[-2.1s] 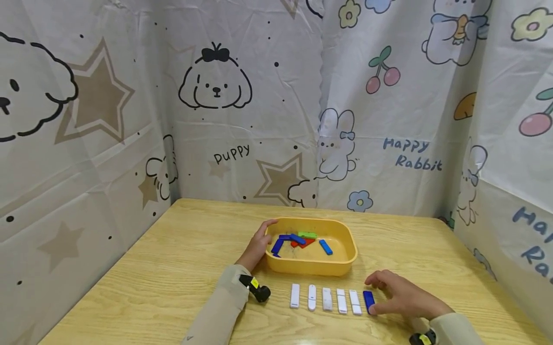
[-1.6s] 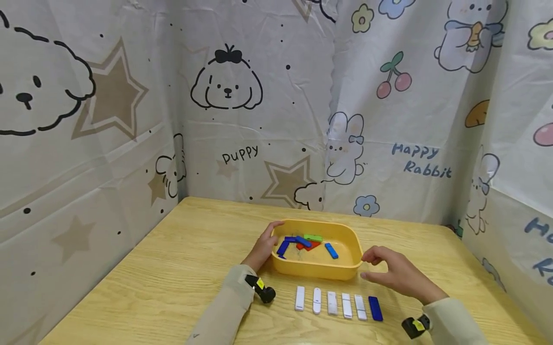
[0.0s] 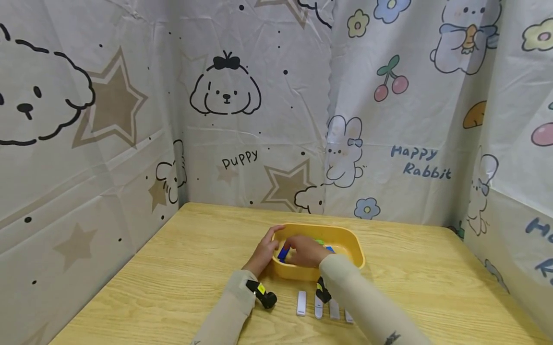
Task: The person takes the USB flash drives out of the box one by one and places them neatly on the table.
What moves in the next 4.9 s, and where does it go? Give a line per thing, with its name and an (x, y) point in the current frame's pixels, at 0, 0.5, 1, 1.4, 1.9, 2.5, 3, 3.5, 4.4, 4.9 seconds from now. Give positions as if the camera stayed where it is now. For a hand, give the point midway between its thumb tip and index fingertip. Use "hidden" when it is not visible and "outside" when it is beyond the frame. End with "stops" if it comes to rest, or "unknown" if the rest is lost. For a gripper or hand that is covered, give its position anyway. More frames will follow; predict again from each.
dark blue USB flash drive: (283, 253) (284, 254) (286, 254) (287, 255) (288, 256) (291, 250) (304, 236) (303, 250) (285, 288) (284, 299)
right hand: (279, 252) (276, 254) (277, 255) (277, 256) (281, 257) (287, 250) (298, 239) (293, 249) (276, 286) (275, 296)

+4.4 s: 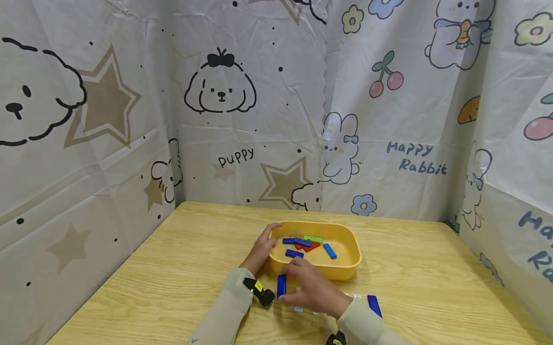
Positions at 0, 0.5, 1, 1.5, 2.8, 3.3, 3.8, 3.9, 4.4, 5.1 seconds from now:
dark blue USB flash drive: (282, 286) (282, 296) stops
right hand: (273, 283) (272, 293) (274, 295) (274, 295) (275, 296) (275, 295) (274, 295) (274, 295) (276, 282) (284, 252)

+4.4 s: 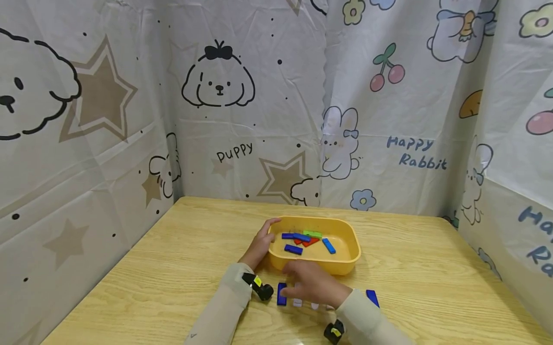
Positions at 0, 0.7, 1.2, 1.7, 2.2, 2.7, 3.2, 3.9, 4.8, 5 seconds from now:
dark blue USB flash drive: (293, 249) (293, 249) (292, 248) (291, 248) (290, 247) (291, 236) (297, 234) (295, 235) (288, 288) (286, 299)
right hand: (275, 278) (283, 248) (279, 249) (281, 249) (283, 252) (284, 246) (288, 231) (287, 234) (279, 284) (276, 295)

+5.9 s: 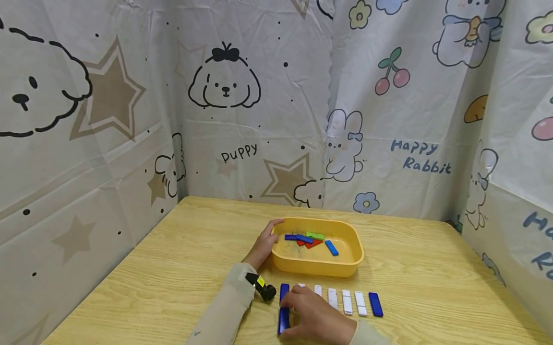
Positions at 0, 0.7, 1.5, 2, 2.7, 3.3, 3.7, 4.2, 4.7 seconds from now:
right hand: (274, 317) (274, 319) (272, 319) (272, 318) (279, 296) (293, 263) (297, 250) (295, 242) (291, 246)

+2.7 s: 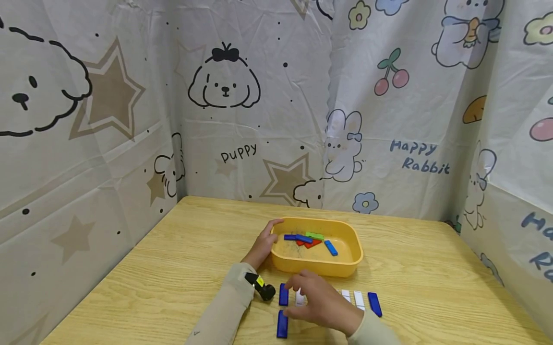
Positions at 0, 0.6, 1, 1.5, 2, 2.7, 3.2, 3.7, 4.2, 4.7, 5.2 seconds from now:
red USB flash drive: (301, 243) (301, 243) (301, 243) (301, 243) (300, 244) (298, 246) (298, 253) (299, 256) hidden hidden hidden
right hand: (279, 296) (292, 263) (296, 250) (294, 242) (290, 246) (291, 245) (294, 251) stops

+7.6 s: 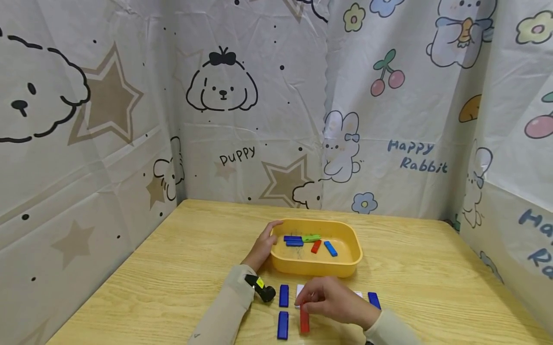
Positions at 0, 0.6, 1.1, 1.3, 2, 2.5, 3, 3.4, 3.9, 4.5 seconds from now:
right hand: (293, 300) (292, 309) (291, 321) (289, 324) stops

